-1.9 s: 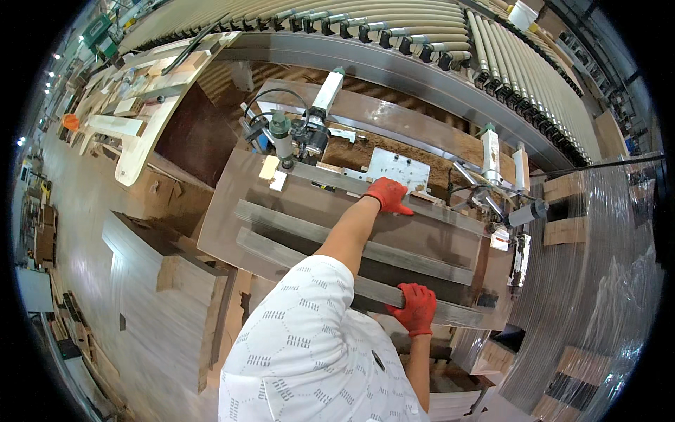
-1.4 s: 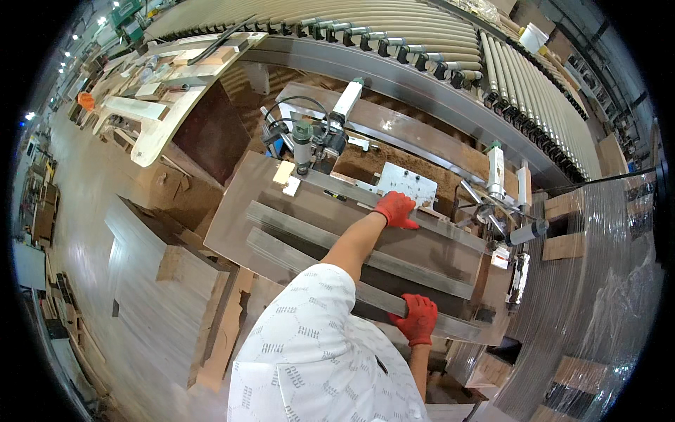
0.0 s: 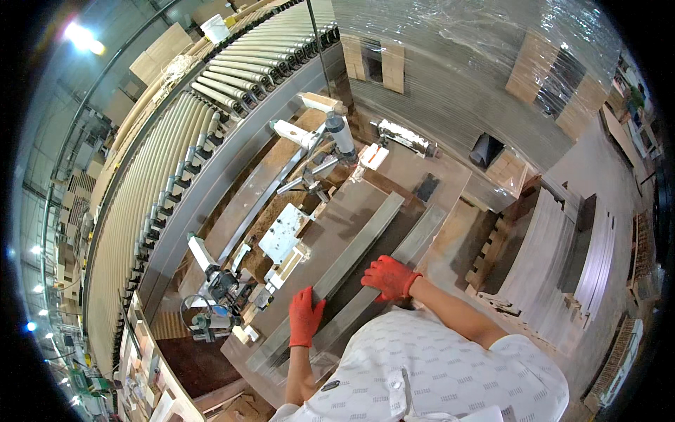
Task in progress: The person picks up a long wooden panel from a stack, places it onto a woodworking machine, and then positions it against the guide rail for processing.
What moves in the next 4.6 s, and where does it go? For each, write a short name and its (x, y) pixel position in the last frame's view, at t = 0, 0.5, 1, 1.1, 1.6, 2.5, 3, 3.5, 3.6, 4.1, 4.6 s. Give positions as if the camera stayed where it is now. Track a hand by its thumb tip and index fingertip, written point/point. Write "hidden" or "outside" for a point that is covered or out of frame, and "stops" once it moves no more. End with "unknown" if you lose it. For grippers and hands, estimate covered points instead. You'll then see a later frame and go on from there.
long grey wooden panel: (331, 282) (336, 272) (339, 266) (344, 263) (334, 279) stops
long grey wooden panel: (362, 302) (362, 302) (362, 302) (362, 302) (362, 302) (359, 297) (301, 248) (302, 241) (301, 242) (302, 241) (299, 246)
left hand: (323, 301)/(310, 288) (302, 326)/(294, 314) (296, 328)/(293, 320) (297, 324)/(294, 316) (306, 326)/(301, 317) (351, 323)/(336, 307) (301, 276)/(290, 264) (301, 253)/(289, 247) (303, 251)/(292, 245) (311, 243)/(296, 243) (312, 243)/(296, 243)
right hand: (377, 301)/(369, 283) (377, 239)/(362, 229) (376, 221)/(371, 221) (381, 219)/(378, 220) (375, 249)/(351, 229) (370, 301)/(355, 288) (355, 288)/(346, 271) (358, 290)/(356, 279) (357, 290)/(356, 280) (361, 286)/(363, 280) (362, 284)/(363, 280)

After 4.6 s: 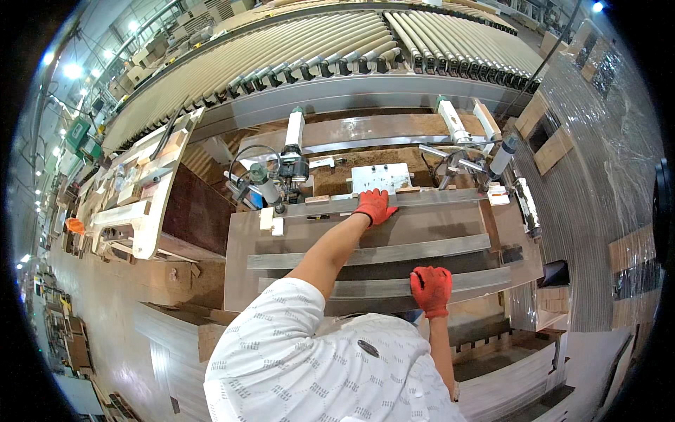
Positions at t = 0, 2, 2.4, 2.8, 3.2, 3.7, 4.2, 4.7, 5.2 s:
long grey wooden panel: (380, 202) (384, 201) (394, 193) (403, 223) (382, 250) (391, 249) (402, 248) stops
long grey wooden panel: (387, 288) (387, 288) (387, 288) (387, 288) (387, 288) (407, 254) (385, 201) stops
left hand: (395, 209)/(382, 196) (388, 208)/(378, 196) (386, 201)/(377, 190) (389, 238)/(385, 219) (364, 263)/(363, 242) (390, 269)/(391, 244) (377, 213)/(376, 196) (388, 208)/(384, 194) (393, 207)/(383, 193)
right hand: (412, 275)/(417, 273) (407, 295)/(410, 277) (407, 290)/(409, 273) (407, 295)/(409, 277) (407, 297)/(409, 276) (417, 272)/(427, 251) (402, 279)/(411, 267) (399, 284)/(410, 272) (400, 297)/(404, 279)

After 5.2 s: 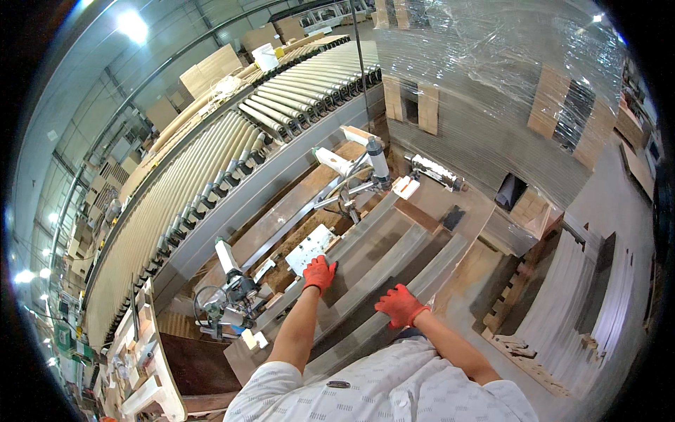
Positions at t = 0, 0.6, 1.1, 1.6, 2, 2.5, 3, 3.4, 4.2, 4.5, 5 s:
long grey wooden panel: (329, 261) (330, 260) (324, 259) (325, 254) (324, 254) (327, 260) (331, 255) (330, 260) (341, 303) (345, 304) (351, 297)
long grey wooden panel: (378, 321) (378, 321) (378, 321) (378, 321) (378, 321) (378, 321) (378, 321) (378, 321) (378, 321) (370, 329) (345, 284)
left hand: (336, 265)/(321, 260) (335, 265)/(321, 261) (334, 262)/(319, 258) (332, 261)/(318, 256) (330, 262)/(315, 257) (333, 265)/(318, 259) (330, 266)/(318, 261) (327, 272)/(319, 266) (342, 317)/(330, 303) (352, 321)/(339, 300) (331, 297)/(319, 281)
right hand: (391, 325)/(382, 310) (392, 325)/(382, 312) (389, 324)/(381, 308) (386, 317)/(378, 306) (385, 319)/(375, 306) (388, 323)/(379, 309) (387, 324)/(379, 310) (386, 323)/(378, 311) (388, 326)/(377, 310) (385, 329)/(374, 314) (376, 304)/(375, 289)

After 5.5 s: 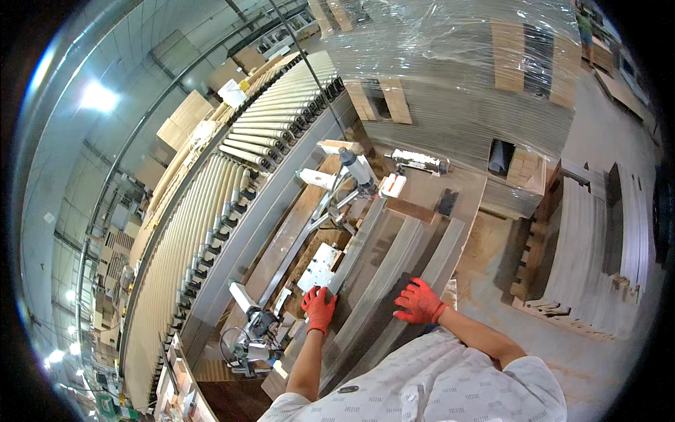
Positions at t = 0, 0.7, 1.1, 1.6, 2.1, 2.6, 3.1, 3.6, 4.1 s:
long grey wooden panel: (334, 284) (336, 282) (336, 277) (338, 271) (338, 272) (333, 274) (333, 271) (334, 270) (332, 279)
left hand: (333, 298)/(323, 289) (344, 283)/(329, 283) (344, 282)/(329, 283) (341, 281)/(327, 284) (341, 279)/(329, 282) (338, 281)/(325, 282) (340, 279)/(324, 278) (335, 283)/(322, 278) (341, 282)/(329, 281)
right hand: (395, 315)/(399, 305) (398, 316)/(401, 306) (410, 331)/(400, 314) (409, 327)/(394, 318) (410, 327)/(394, 316) (406, 325)/(388, 317) (405, 322)/(388, 314) (406, 324)/(393, 316) (411, 325)/(395, 316)

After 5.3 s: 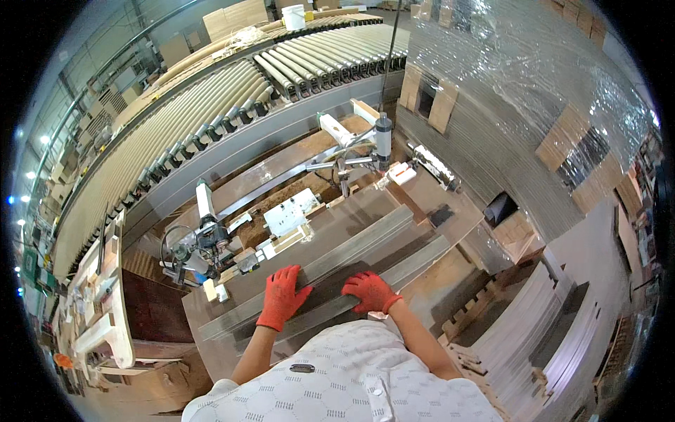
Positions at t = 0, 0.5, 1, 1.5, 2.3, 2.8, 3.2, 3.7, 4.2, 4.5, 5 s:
long grey wooden panel: (333, 308) (322, 257) (297, 234) (295, 233) (298, 231) (298, 235) (299, 230) (296, 233) (298, 231) stops
left hand: (312, 288)/(300, 267) (317, 274)/(306, 257) (300, 245)/(292, 233) (304, 238)/(295, 227) (311, 234)/(295, 229) (314, 234)/(299, 228) (315, 232)/(299, 225) (312, 232)/(297, 226) stops
right hand: (356, 309)/(344, 292) (354, 268)/(353, 258) (349, 296)/(351, 283) (353, 297)/(355, 285) stops

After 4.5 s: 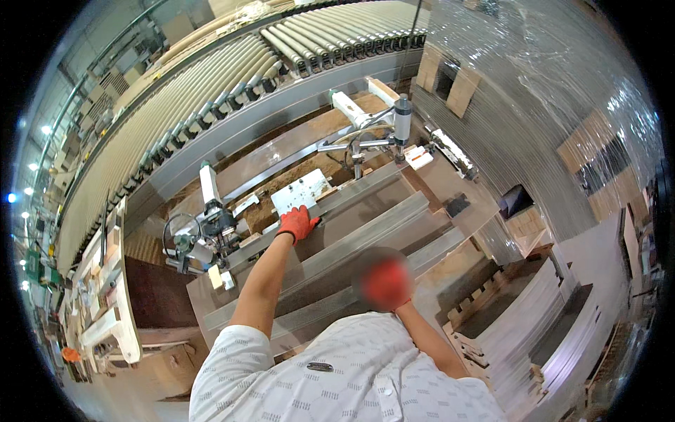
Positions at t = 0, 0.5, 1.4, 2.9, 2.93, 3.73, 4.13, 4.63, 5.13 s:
long grey wooden panel: (308, 216) (310, 212) (328, 255) (345, 255) stops
long grey wooden panel: (341, 301) (341, 301) (341, 301) (302, 220) (302, 221) (312, 210) (310, 207) (307, 210) (321, 214)
left hand: (319, 220)/(302, 212) (317, 220)/(302, 213) (317, 272)/(306, 254) (306, 235)/(295, 218) (304, 235)/(294, 218) (315, 221)/(303, 213) (315, 218)/(299, 210) (312, 220)/(294, 211) (327, 225)/(309, 214)

